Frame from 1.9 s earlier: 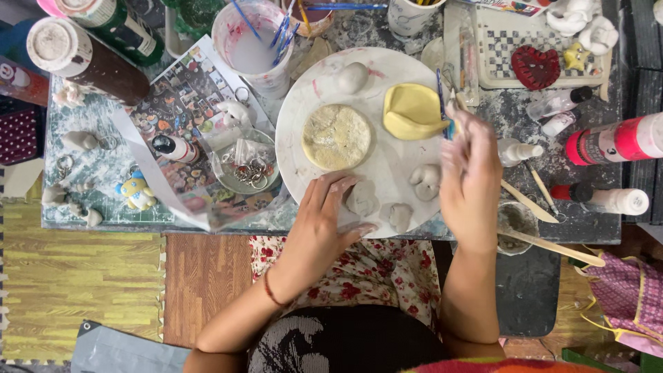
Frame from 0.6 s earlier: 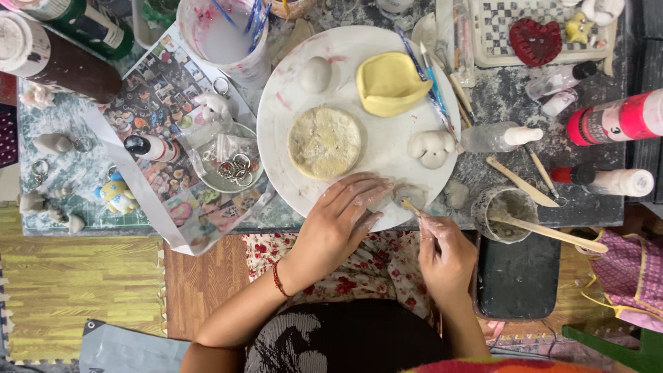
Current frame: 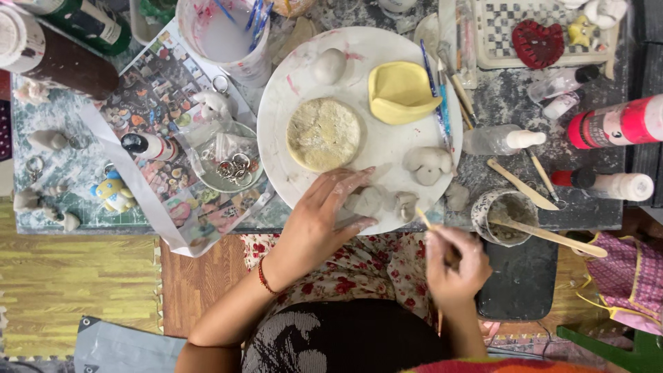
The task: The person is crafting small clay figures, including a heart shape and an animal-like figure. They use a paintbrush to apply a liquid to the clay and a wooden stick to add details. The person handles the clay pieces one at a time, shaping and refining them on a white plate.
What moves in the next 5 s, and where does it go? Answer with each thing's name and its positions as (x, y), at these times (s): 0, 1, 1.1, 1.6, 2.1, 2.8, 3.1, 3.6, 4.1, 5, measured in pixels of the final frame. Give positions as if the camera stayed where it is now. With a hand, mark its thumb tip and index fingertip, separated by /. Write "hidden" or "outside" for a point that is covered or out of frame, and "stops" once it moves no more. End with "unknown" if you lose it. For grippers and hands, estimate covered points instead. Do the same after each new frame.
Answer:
yellow-handled paintbrush: (431, 228) (396, 233) (394, 231) (415, 229) (397, 242) (432, 223) (435, 215) (431, 231) (425, 226) (423, 226)
gray clay heart: (367, 202) (374, 210) (373, 210) (377, 218) (378, 213) (378, 212) (379, 211) (367, 207) (370, 204) hidden
left hand: (366, 227)/(364, 172) (367, 235)/(378, 180) (366, 235)/(378, 180) (369, 245)/(376, 172) (371, 240)/(382, 181) (377, 247)/(388, 187) (366, 238)/(384, 188) (365, 240)/(380, 189) (367, 224)/(379, 180) (387, 238)/(396, 188)
right hand: (431, 230)/(441, 227) (396, 236)/(402, 232) (395, 233)/(402, 230) (408, 224)/(416, 223) (394, 245)/(401, 239) (437, 228)/(442, 222) (438, 220)/(441, 214) (440, 235)/(442, 229) (427, 227)/(433, 217) (428, 230)/(431, 233)

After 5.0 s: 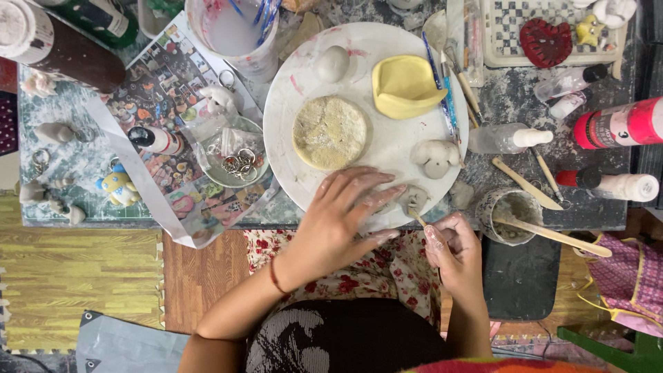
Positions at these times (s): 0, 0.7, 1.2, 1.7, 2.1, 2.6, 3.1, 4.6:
yellow-handled paintbrush: (426, 227) (444, 231) (453, 224) (464, 213) (474, 209) (435, 196) (438, 230) (449, 213)
left hand: (391, 238)/(401, 188) (418, 218)/(434, 186) (411, 208)/(421, 186) (402, 203)/(413, 178) (413, 206)/(424, 149) (402, 215)/(403, 165) (411, 243)/(430, 220) (398, 214)/(407, 187)
right hand: (431, 231)/(434, 234) (444, 231)/(450, 228) (461, 223)/(461, 218) (411, 217)/(443, 188) (440, 201)/(446, 189) (439, 201)/(440, 189) (443, 229)/(438, 228) (454, 212)/(450, 207)

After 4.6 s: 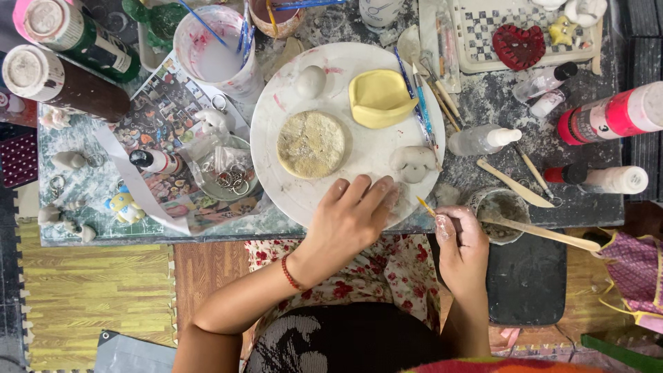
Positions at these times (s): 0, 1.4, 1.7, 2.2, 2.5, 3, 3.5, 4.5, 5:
yellow-handled paintbrush: (431, 211) (389, 161) (375, 173) (375, 173) (375, 173) (375, 173) (375, 173) (358, 167) (385, 198)
gray clay heart: hidden (354, 206) (368, 219) (375, 221) (380, 236) (366, 216) (346, 207) (340, 211) (346, 205)
rough flat piece of wet gray clay: (399, 197) hidden hidden (408, 181) stops
left hand: (382, 214)/(388, 188) (348, 213)/(356, 176) (353, 228)/(362, 181) (364, 234)/(365, 210) (377, 249)/(382, 220) (359, 235)/(363, 219) (351, 227)/(348, 184) (349, 230)/(330, 174) (348, 225)/(326, 165)
right hand: (438, 212)/(435, 208) (376, 203)/(384, 174) (363, 235)/(372, 207) (364, 233)/(378, 210) (379, 241)/(387, 221) (430, 196)/(428, 186) (372, 215)/(382, 184) (378, 187)/(389, 178) (405, 219)/(410, 205)

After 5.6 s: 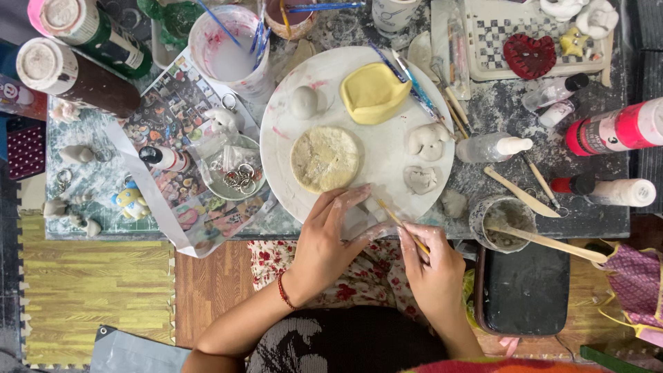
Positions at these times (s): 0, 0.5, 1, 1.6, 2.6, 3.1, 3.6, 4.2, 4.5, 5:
yellow-handled paintbrush: (401, 225) (397, 225) (396, 223) (413, 233) (424, 231) (424, 229) (413, 223) (408, 226) (397, 224) (408, 227)
left hand: (373, 236)/(361, 191) (377, 237)/(365, 196) (376, 236)/(363, 199) (376, 235)/(362, 201) (369, 237)/(362, 212) (367, 238)/(371, 212) (368, 241)/(358, 202) (368, 242)/(344, 198) (362, 236)/(341, 196) (361, 239)/(347, 213)
right hand: (401, 235)/(410, 227) (397, 242)/(405, 235) (392, 238)/(400, 232) (406, 247)/(413, 239) (417, 238)/(426, 232) (410, 237)/(419, 227) (397, 233)/(404, 221) (399, 238)/(407, 228) (390, 238)/(397, 228) (400, 241)/(409, 232)

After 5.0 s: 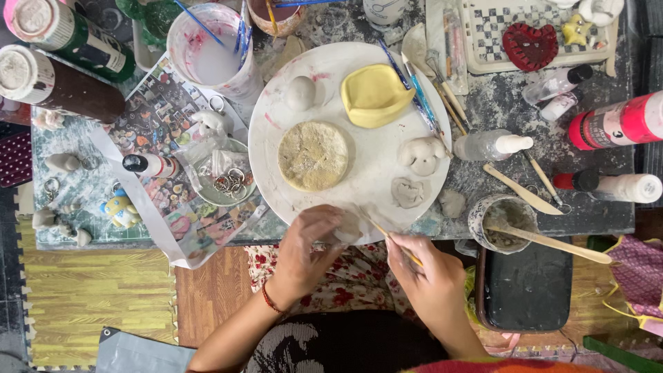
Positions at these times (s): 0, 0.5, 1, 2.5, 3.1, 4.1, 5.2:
yellow-handled paintbrush: (391, 237) (392, 251) (383, 240) (376, 236) (372, 235) (434, 213) (437, 214)
rough flat piece of wet gray clay: (408, 192) (408, 192) (408, 192) (408, 192) (408, 192) (408, 192) (425, 185)
left hand: (351, 243)/(334, 219) (352, 248)/(341, 219) (356, 244)/(336, 221) (355, 247)/(329, 225) (357, 246)/(328, 225) (339, 233)/(359, 217) (422, 212)/(421, 160)
right hand: (389, 245)/(397, 236) (389, 260)/(398, 250) (381, 251)/(388, 240) (374, 245)/(381, 238) (370, 242)/(378, 234) (432, 217)/(441, 214) (431, 206)/(439, 204)

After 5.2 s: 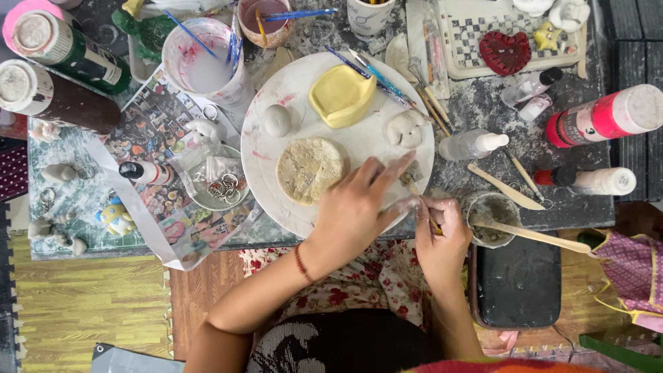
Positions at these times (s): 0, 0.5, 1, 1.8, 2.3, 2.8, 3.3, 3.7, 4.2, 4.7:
yellow-handled paintbrush: (425, 207) (428, 211) (438, 226) hidden hidden (344, 201) stops
gray clay heart: hidden hidden hidden (345, 180) (363, 200) (390, 211) (385, 229) (397, 246) (394, 245) (396, 234)
rough flat piece of wet gray clay: (408, 172) (408, 173) (404, 171) hidden hidden (383, 186) stops
left hand: (411, 205)/(407, 155) (409, 181)/(402, 163) (405, 183)/(403, 145) (323, 147)/(388, 124) (344, 154)/(404, 138) (376, 228)/(393, 196) (382, 237)/(378, 184) (385, 250)/(394, 220) (391, 249)/(401, 218) (388, 250)/(398, 206)
right hand: (420, 202)/(427, 199) (419, 200)/(426, 199) (434, 223)/(443, 219) (378, 209)/(383, 196) (361, 233)/(404, 183) (371, 247)/(421, 199) (377, 254)/(402, 225) (393, 286)/(404, 252) (389, 284)/(409, 249) (389, 269)/(421, 216)

